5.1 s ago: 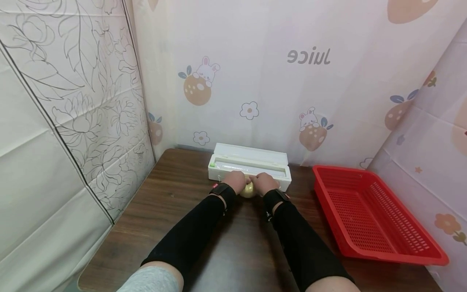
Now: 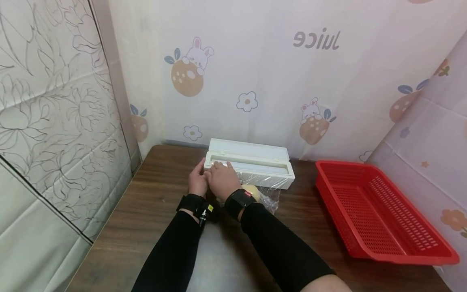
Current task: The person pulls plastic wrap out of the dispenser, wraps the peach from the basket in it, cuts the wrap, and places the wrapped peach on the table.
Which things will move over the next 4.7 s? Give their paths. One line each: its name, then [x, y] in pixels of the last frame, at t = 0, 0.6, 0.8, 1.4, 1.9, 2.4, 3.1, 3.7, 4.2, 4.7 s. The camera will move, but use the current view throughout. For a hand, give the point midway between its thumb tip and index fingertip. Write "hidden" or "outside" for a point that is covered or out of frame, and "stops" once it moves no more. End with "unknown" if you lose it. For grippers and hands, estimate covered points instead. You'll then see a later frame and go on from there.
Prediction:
right hand: [214, 173] [216, 173] [217, 173] [220, 173] [222, 177] [224, 174] [227, 172] [232, 172] stops

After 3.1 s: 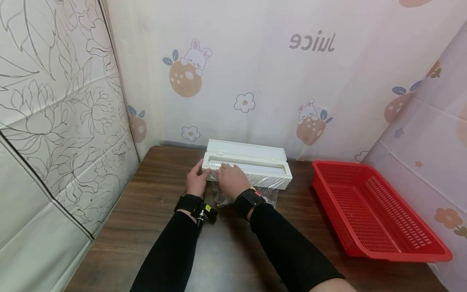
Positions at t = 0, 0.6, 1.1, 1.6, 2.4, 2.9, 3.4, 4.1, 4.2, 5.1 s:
right hand: [224, 172] [230, 173] [231, 173] [233, 171] [234, 171] [238, 172] [239, 174] [243, 171] stops

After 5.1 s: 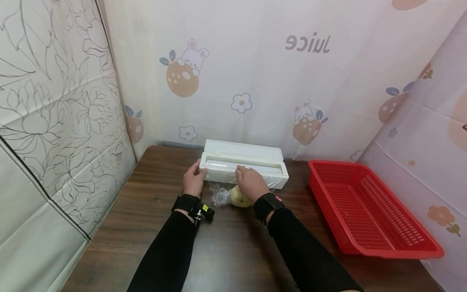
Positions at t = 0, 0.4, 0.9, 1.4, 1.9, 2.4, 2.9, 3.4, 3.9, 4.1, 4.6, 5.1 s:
right hand: [242, 170] [244, 169] [245, 169] [245, 169] [245, 169] [246, 169] [247, 169] [248, 169] [250, 170] [254, 170] [259, 171] [265, 172]

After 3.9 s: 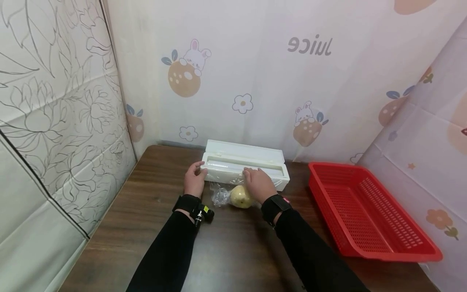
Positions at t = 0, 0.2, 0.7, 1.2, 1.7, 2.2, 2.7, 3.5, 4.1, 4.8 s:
right hand: [251, 171] [255, 171] [260, 172] [265, 173] [267, 173] [270, 174] [272, 174] [275, 176] [277, 176] [285, 176]

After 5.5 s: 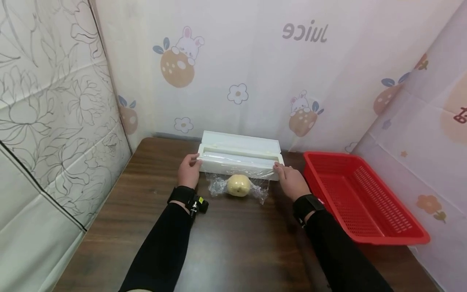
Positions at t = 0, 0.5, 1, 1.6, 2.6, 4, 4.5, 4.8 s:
yellow-pink peach: [238, 186] [238, 186] [235, 185] [238, 190] [239, 210] [236, 200] [237, 197] [240, 194]
clear plastic wrap sheet: [238, 182] [238, 182] [228, 183] [236, 180] [239, 204] [236, 198] [237, 196] [241, 194]
left hand: [206, 157] [206, 156] [213, 153] [243, 197] [249, 211] [239, 205] [239, 200] [244, 193]
right hand: [283, 165] [285, 167] [246, 185] [249, 190] [249, 203] [245, 191] [248, 191] [253, 188]

